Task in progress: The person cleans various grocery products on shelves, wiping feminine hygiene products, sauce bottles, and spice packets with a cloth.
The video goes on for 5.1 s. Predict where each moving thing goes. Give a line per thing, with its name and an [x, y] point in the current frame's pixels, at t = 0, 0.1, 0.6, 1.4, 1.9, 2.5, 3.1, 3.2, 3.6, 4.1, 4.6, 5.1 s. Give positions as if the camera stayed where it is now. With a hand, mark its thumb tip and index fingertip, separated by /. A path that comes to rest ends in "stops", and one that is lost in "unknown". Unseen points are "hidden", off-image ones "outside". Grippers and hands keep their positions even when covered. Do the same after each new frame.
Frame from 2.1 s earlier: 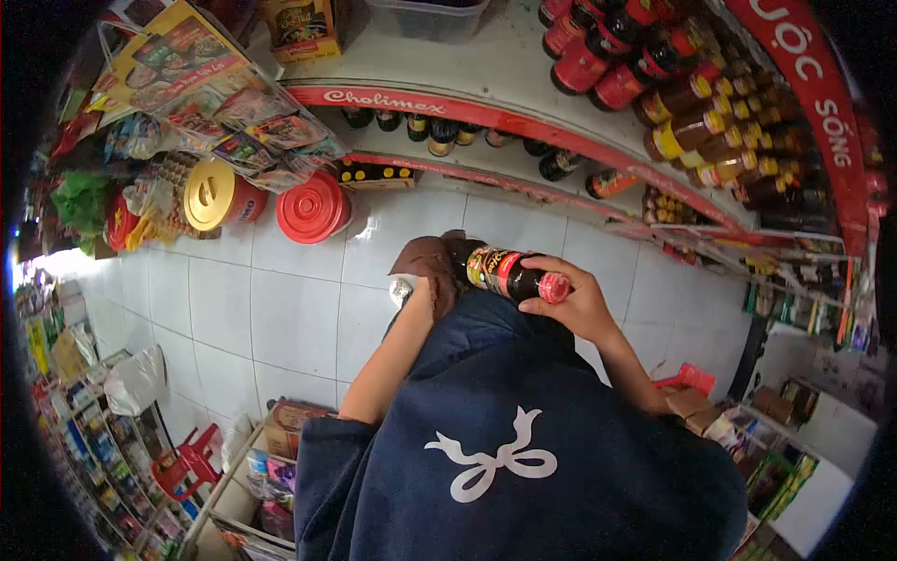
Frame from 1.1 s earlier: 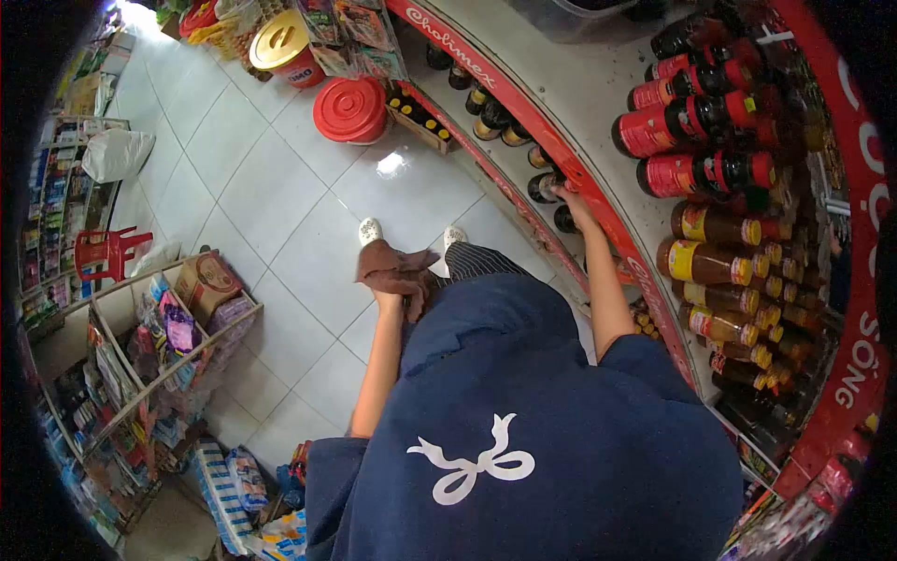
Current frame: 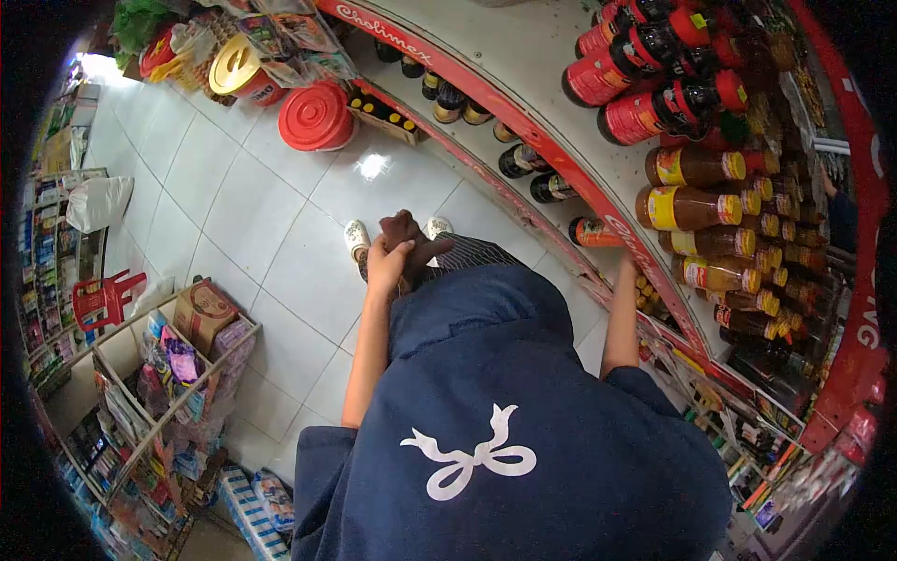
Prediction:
brown cloth: [408, 243] [418, 239] [394, 248] [396, 266] [420, 269] [417, 273] [440, 265] [444, 261] [454, 313] [461, 187] [449, 309] [470, 135]
orange-labeled Maggi oyster sauce bottle: [597, 233] [597, 233] [541, 233] [492, 245] [477, 249] [482, 251] [487, 254] [484, 247] [479, 230] [482, 244] [499, 237] [481, 237]
left hand: [409, 242]/[401, 236] [418, 244]/[409, 234] [391, 255]/[381, 238] [388, 261]/[377, 235] [423, 273]/[410, 249] [420, 277]/[407, 256] [437, 279]/[433, 254] [440, 282]/[440, 257] [434, 322]/[451, 291] [471, 213]/[475, 182] [474, 327]/[470, 270] [482, 128]/[499, 120]
right hand: [630, 238]/[646, 243] [626, 233]/[641, 236] [542, 225]/[549, 218] [482, 91]/[479, 136] [473, 121]/[454, 161] [466, 166]/[464, 183] [498, 164]/[480, 179] [502, 140]/[481, 160] [497, 74]/[463, 138] [499, 81]/[450, 143] [549, 91]/[462, 112] [508, 76]/[451, 87]

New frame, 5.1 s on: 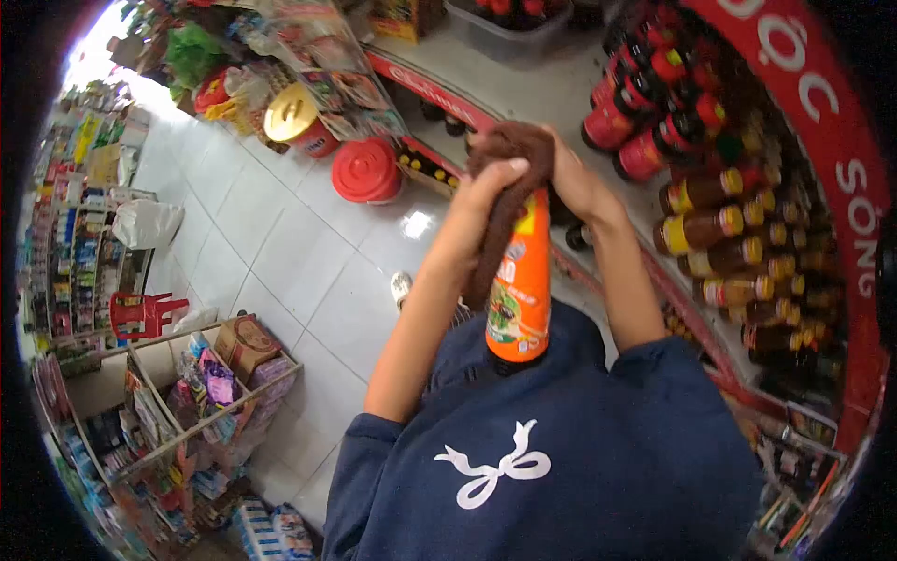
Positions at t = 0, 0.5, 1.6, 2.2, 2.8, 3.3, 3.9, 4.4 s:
brown cloth: [507, 171] [512, 186] [394, 205] [456, 277] [469, 235] [500, 267] [477, 303] [509, 316]
orange-labeled Maggi oyster sauce bottle: [520, 266] [511, 271] [438, 307] [464, 273] [462, 294] [472, 336] [486, 249] [494, 255]
left hand: [515, 163]/[528, 161] [498, 186]/[525, 182] [387, 202]/[405, 190] [481, 301]/[476, 280] [476, 254]/[480, 234] [460, 207]/[475, 198] [499, 327]/[498, 299] [468, 306]/[513, 292]
right hand: [533, 128]/[492, 138] [539, 154]/[492, 156] [435, 152]/[435, 158] [417, 172]/[409, 181] [437, 167]/[435, 177] [441, 200]/[405, 198] [449, 142]/[438, 140] [493, 115]/[469, 123]

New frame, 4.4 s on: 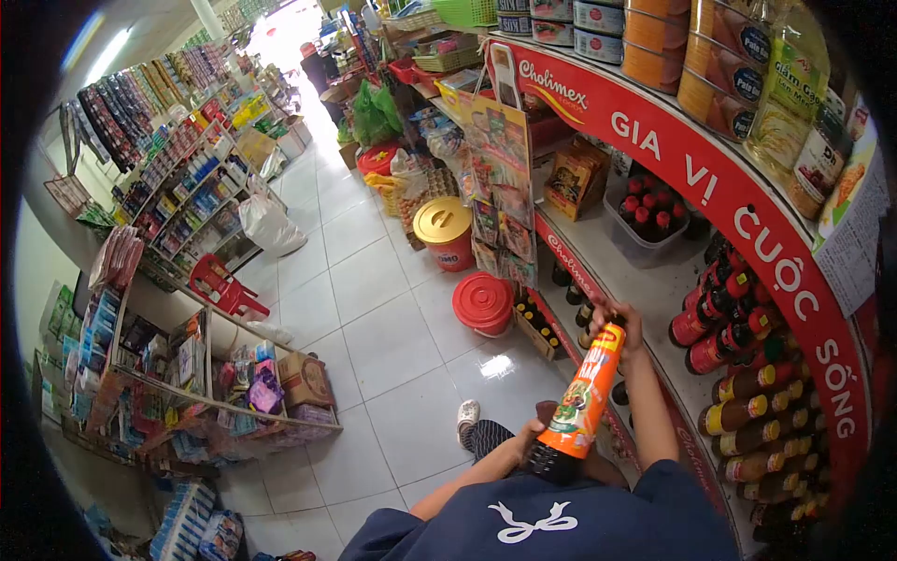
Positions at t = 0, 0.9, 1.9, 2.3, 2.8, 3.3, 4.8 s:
brown cloth: [575, 446] [533, 416] [529, 415] [543, 415] [536, 411] [522, 417] [524, 431]
orange-labeled Maggi oyster sauce bottle: [582, 400] [546, 406] [594, 415] [569, 436] [537, 450] [527, 439] [658, 449]
left hand: [551, 428]/[583, 432] [552, 439]/[549, 410] [532, 396]/[545, 400] [553, 413]/[563, 420] [553, 415]/[563, 421] [543, 424]/[552, 430] [525, 420]/[535, 421]
right hand: [615, 304]/[598, 304] [540, 383]/[542, 387] [634, 407]/[634, 407] [558, 440]/[563, 436] [514, 474]/[510, 443] [482, 481]/[491, 466] [682, 452]/[695, 452]

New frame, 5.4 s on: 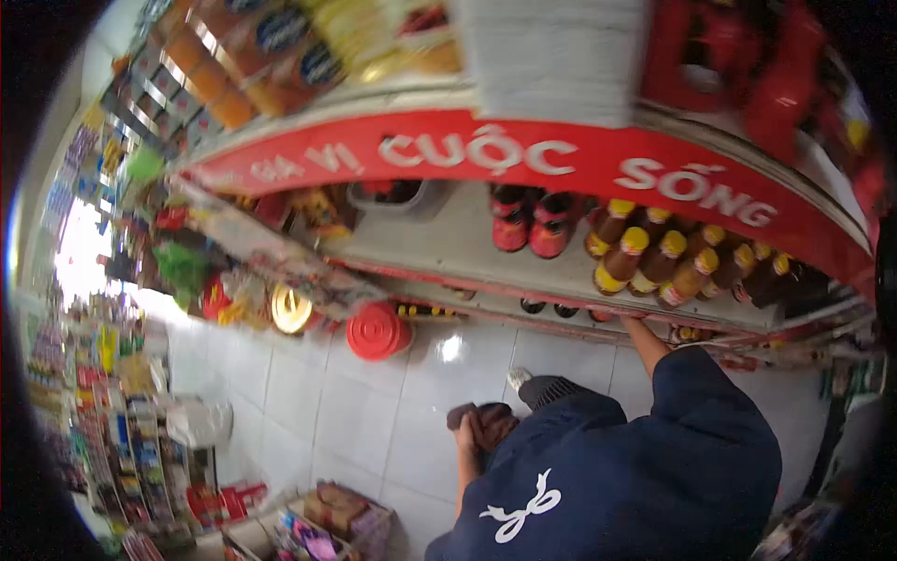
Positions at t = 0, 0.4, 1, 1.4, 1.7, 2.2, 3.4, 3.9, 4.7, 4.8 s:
brown cloth: [482, 422] [525, 399] [801, 379] [790, 381] [755, 431] [748, 438] [771, 437] [781, 461] [777, 458] [768, 454]
green sauce packet: hidden hidden hidden hidden hidden [743, 347] [743, 347] [741, 355] [753, 446] [733, 470]
left hand: [468, 416]/[471, 410] [518, 396]/[543, 399] [618, 446]/[619, 448] [703, 417]/[698, 416] [734, 421]/[727, 423] [773, 393]/[772, 387] [801, 383]/[803, 377] [766, 368]/[764, 362] [778, 470]/[780, 463] [768, 497]/[773, 485]
right hand: [616, 304]/[627, 292] [530, 402]/[535, 397] [801, 381]/[807, 378] [780, 397]/[789, 374] [755, 440]/[756, 423] [751, 446]/[751, 436] [776, 435]/[770, 432] [788, 462]/[784, 454] [786, 453]/[775, 449] [775, 458]/[762, 459]

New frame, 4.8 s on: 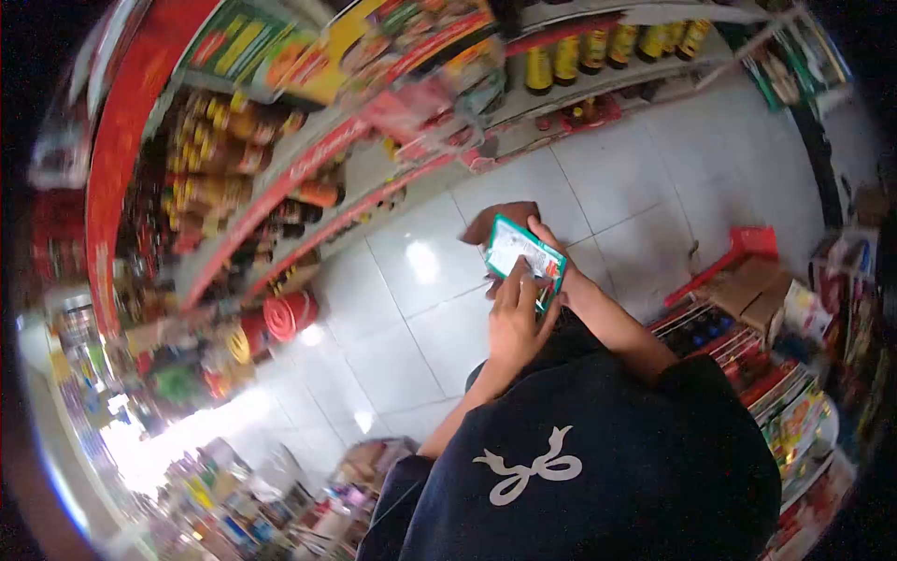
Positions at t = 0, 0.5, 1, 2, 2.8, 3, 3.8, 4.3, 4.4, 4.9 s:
brown cloth: [499, 224] [420, 433] [387, 476] [398, 467] [400, 486] [398, 455] [588, 362] [428, 380] [449, 383] [462, 411]
green sauce packet: [524, 261] [419, 378] [399, 449] [406, 431] [440, 382] [496, 434] [501, 308] [376, 296] [388, 276] [381, 270]
left hand: [550, 294]/[533, 271] [401, 410]/[398, 377] [368, 463]/[365, 428] [376, 461]/[372, 430] [388, 482]/[384, 435] [423, 467]/[428, 418] [471, 387]/[480, 341] [452, 344]/[451, 304] [457, 342]/[454, 301] [436, 333]/[428, 291]
right hand: [531, 222]/[500, 236] [443, 461]/[416, 429] [411, 494]/[386, 468] [429, 478]/[390, 475] [426, 498]/[394, 487] [412, 457]/[386, 449] [581, 362]/[575, 325] [456, 425]/[437, 388] [469, 420]/[446, 375] [466, 449]/[448, 415]

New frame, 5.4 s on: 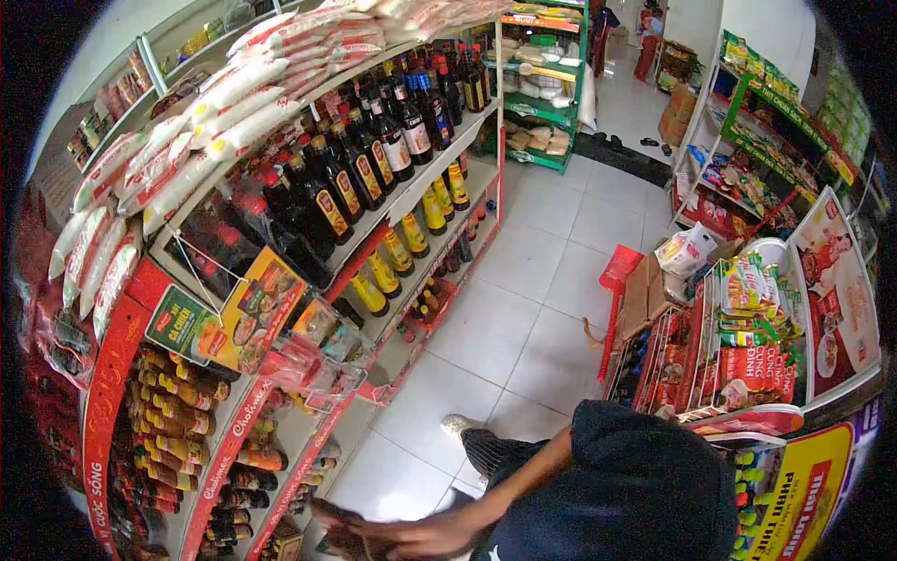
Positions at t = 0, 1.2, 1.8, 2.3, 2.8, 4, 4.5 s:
brown cloth: [350, 533] [370, 405] [364, 354] [379, 352] [380, 333] [368, 359] [373, 368]
green sauce packet: hidden [333, 427] [330, 353] [269, 347] [276, 340] [240, 317] [292, 348]
left hand: [331, 504]/[313, 497] [321, 439]/[321, 435] [318, 368]/[313, 355] [260, 366]/[256, 357] [258, 353]/[252, 349] [210, 337]/[213, 340] [270, 370]/[256, 348]
right hand: [389, 555]/[352, 529] [358, 407]/[353, 399] [350, 353]/[347, 360] [359, 346]/[358, 363] [368, 317]/[371, 334] [351, 341]/[349, 359] [354, 353]/[357, 364]

